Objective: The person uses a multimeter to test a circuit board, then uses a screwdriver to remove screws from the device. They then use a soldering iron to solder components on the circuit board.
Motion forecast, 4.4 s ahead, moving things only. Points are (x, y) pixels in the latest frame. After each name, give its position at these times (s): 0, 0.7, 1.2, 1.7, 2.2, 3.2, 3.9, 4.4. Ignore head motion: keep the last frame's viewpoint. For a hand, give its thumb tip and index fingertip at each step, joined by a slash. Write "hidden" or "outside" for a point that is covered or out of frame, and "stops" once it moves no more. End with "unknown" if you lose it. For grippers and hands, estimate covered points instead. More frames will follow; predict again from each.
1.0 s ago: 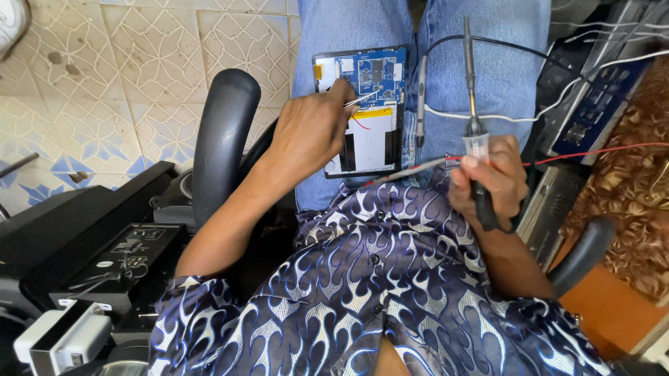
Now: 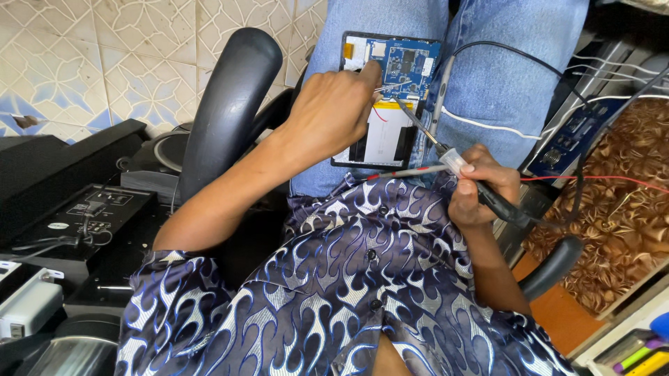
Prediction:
soldering iron with black handle: (454, 161) (451, 162) (452, 163) (451, 160) (458, 161) (455, 159) (470, 163) (492, 162)
left hand: (356, 96)/(366, 87) (356, 97)/(365, 86) (355, 97)/(365, 86) (355, 96)/(364, 86) (359, 95)/(366, 85) (349, 100)/(368, 86) (384, 107)/(384, 87) (399, 111)/(409, 106)
right hand: (468, 182)/(465, 172) (462, 182)/(461, 173) (467, 179)/(462, 172) (464, 180)/(461, 171) (473, 178)/(470, 173) (471, 177)/(469, 170) (487, 183)/(486, 175) (510, 185)/(508, 176)

